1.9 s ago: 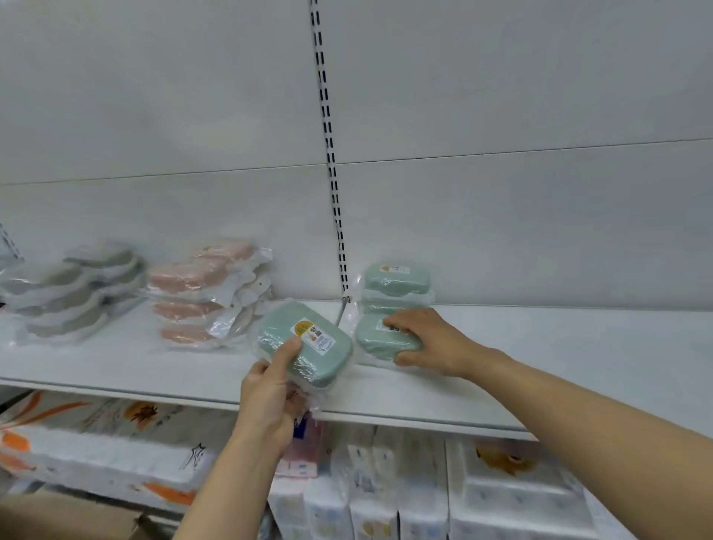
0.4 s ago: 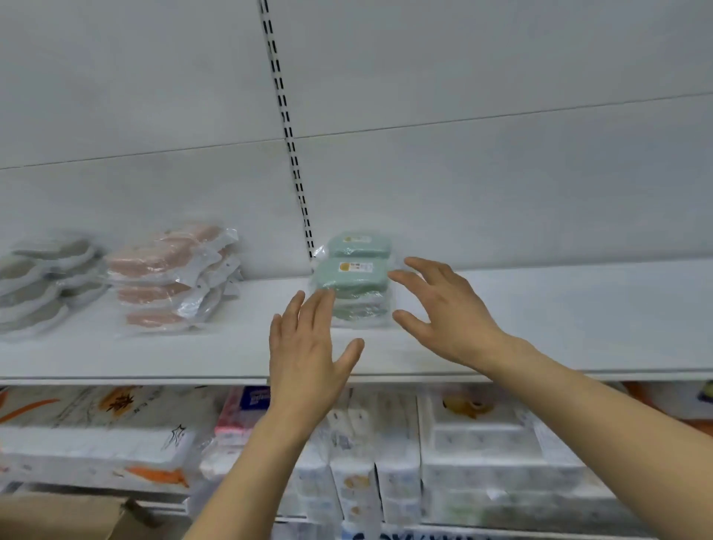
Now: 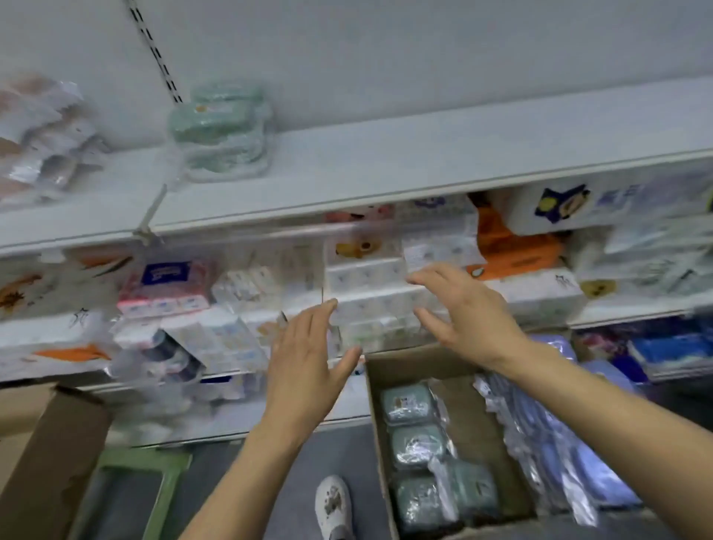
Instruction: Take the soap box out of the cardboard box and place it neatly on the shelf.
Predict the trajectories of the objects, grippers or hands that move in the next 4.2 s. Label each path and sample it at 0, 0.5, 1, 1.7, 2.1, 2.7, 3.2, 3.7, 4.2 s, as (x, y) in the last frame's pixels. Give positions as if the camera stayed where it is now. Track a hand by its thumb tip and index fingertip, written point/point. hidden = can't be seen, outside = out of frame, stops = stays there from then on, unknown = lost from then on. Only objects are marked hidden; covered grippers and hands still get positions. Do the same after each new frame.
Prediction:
green soap box in plastic wrap: (472, 490) (474, 483) (434, 492) (450, 451) (443, 445) (461, 400) (369, 244) (197, 19) (201, 66)
green soap box in plastic wrap: (418, 445) (418, 445) (418, 445) (401, 446) (403, 440) (402, 406) (257, 274) (60, 109) (50, 81)
left hand: (359, 343)/(337, 303) (401, 439)/(363, 402) (363, 448)/(351, 404) (397, 466)/(395, 420) (415, 466)/(393, 420) (423, 416)/(383, 380) (299, 293)/(249, 242) (121, 141)/(74, 107) (100, 100)/(50, 78)
right hand: (416, 308)/(405, 279) (483, 488)/(470, 446) (446, 524)/(433, 460) (436, 447)/(466, 426) (429, 442)/(456, 416) (447, 363)/(455, 349) (340, 208)/(365, 190) (161, 15)/outside (175, 74)/(196, 66)

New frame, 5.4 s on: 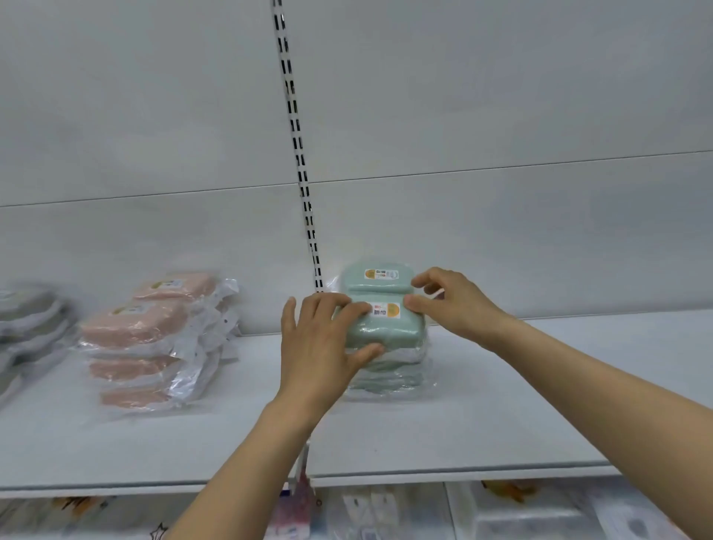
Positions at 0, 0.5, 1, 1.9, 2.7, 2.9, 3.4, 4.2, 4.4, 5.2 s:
green soap box in plastic wrap: outside outside outside outside outside outside outside (357, 298) (381, 257) (382, 254)
green soap box in plastic wrap: outside outside outside outside outside outside outside (502, 400) stops
left hand: (383, 343)/(367, 312) (391, 335)/(366, 291) outside outside outside outside outside (384, 270)/(311, 280) (389, 229)/(353, 260) (388, 276)/(368, 228)
right hand: (404, 297)/(410, 284) (421, 338)/(416, 286) outside outside outside outside outside (471, 313)/(476, 267) (393, 295)/(414, 232) (455, 324)/(464, 303)

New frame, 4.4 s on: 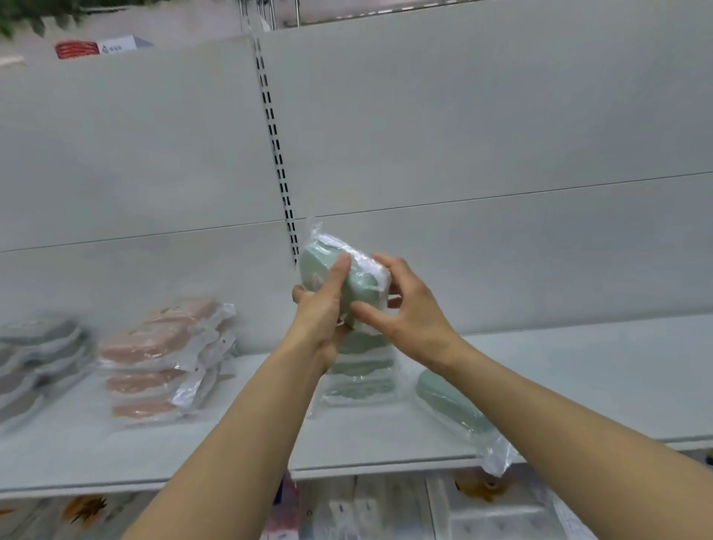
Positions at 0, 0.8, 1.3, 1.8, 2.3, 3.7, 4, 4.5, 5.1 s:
green soap box in plastic wrap: (342, 278) (356, 278) (354, 278) hidden hidden hidden hidden hidden hidden
green soap box in plastic wrap: (451, 402) (451, 402) (474, 383) (373, 284) (349, 286) (349, 306) stops
left hand: (347, 257)/(326, 283) (361, 296)/(346, 256) (354, 274)/(329, 241) (373, 307)/(340, 255) (316, 272)/(292, 276) outside outside outside outside
right hand: (348, 308)/(367, 258) (416, 335)/(428, 317) (431, 356)/(448, 334) (391, 248)/(387, 265) (362, 315)/(376, 261) outside outside outside outside

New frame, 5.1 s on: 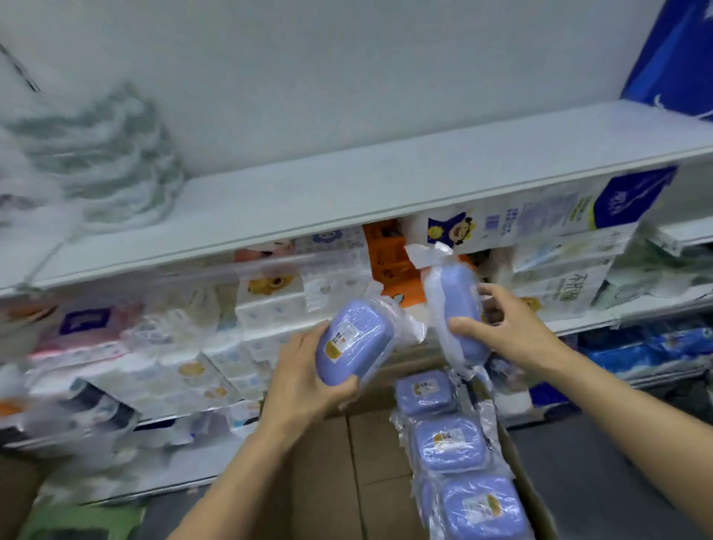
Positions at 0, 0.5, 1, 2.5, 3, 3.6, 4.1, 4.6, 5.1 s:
purple soap box in plastic wrap: (354, 343) (250, 175) (232, 182) (261, 153) stops
purple soap box in plastic wrap: (460, 312) (378, 162) (361, 171) (319, 144) (329, 142) stops
purple soap box in plastic wrap: (482, 509) (482, 509) (482, 509) (482, 509) (482, 509) (482, 509) (487, 504) (444, 450) (315, 245)
purple soap box in plastic wrap: (449, 442) (449, 442) (449, 442) (449, 442) (449, 442) (447, 437) (464, 401) (495, 374) (435, 196)
left hand: (356, 383)/(334, 329) (252, 212)/(217, 163) (245, 179)/(209, 162) (273, 150)/(258, 119) (373, 299)/(357, 271) (429, 457)/(414, 431) (494, 534)/(467, 467) (450, 488)/(418, 423) (318, 285)/(287, 224)
right hand: (446, 324)/(466, 288) (361, 164)/(401, 154) (376, 139)/(374, 129) (314, 146)/(308, 110) (426, 276)/(411, 249) (466, 458)/(441, 415) (474, 429)/(462, 373) (509, 405)/(495, 347) (453, 231)/(432, 175)

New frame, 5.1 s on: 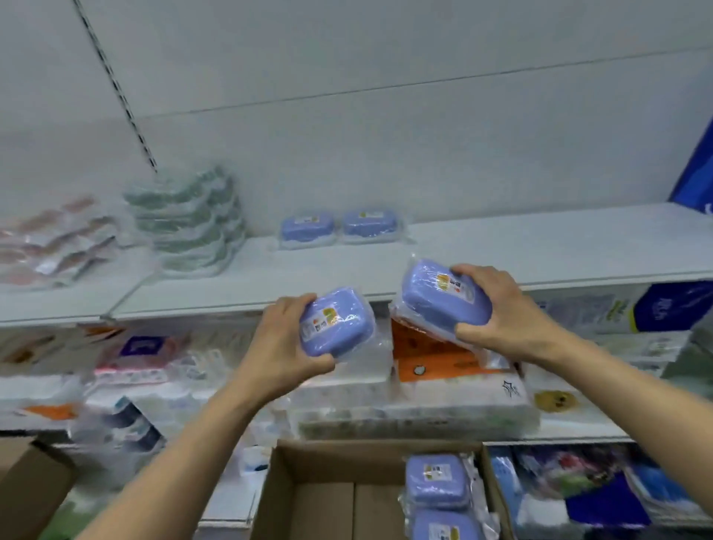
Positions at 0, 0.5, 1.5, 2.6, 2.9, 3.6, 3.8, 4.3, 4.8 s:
purple soap box in plastic wrap: (335, 323) (294, 250) (301, 248) stops
purple soap box in plastic wrap: (446, 295) (371, 244) stops
purple soap box in plastic wrap: (436, 478) (436, 478) (436, 478) (445, 475) (446, 477) (369, 409) (337, 356) (270, 231) (276, 200)
purple soap box in plastic wrap: (443, 528) (443, 528) (443, 528) (441, 537) (442, 538) (464, 431) (450, 364) (379, 195) (365, 204)
left hand: (331, 361)/(316, 299) (289, 267)/(290, 236) (320, 316)/(316, 284) (448, 499)/(442, 449) (450, 503)/(445, 445) (390, 407)/(349, 361) (355, 350)/(312, 310) (283, 215)/(254, 201) (275, 185)/(263, 189)
right hand: (460, 330)/(448, 273) (384, 259)/(375, 227) (382, 293)/(373, 269) outside/(444, 493) outside/(446, 494) (483, 469)/(470, 396) (470, 401)/(459, 335) (390, 214)/(386, 182) (377, 215)/(376, 201)

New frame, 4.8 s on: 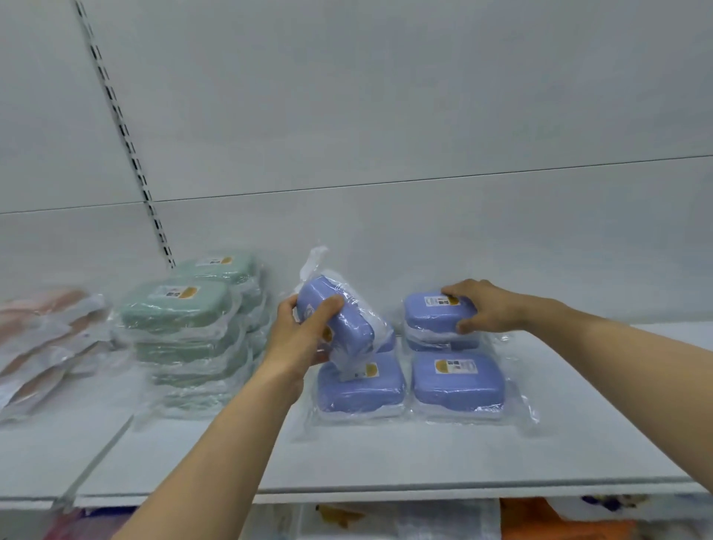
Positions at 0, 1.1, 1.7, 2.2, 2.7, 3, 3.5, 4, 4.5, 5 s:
purple soap box in plastic wrap: (335, 317) (360, 307) (360, 317) stops
purple soap box in plastic wrap: outside outside outside outside outside outside outside outside outside (617, 502)
left hand: (338, 300)/(315, 299) (361, 332)/(344, 281) (378, 322)/(354, 281) outside outside outside outside outside outside outside/(396, 523)
right hand: (459, 330)/(452, 307) (459, 315)/(451, 297) (455, 326)/(447, 293) outside outside outside outside outside outside outside/(597, 440)

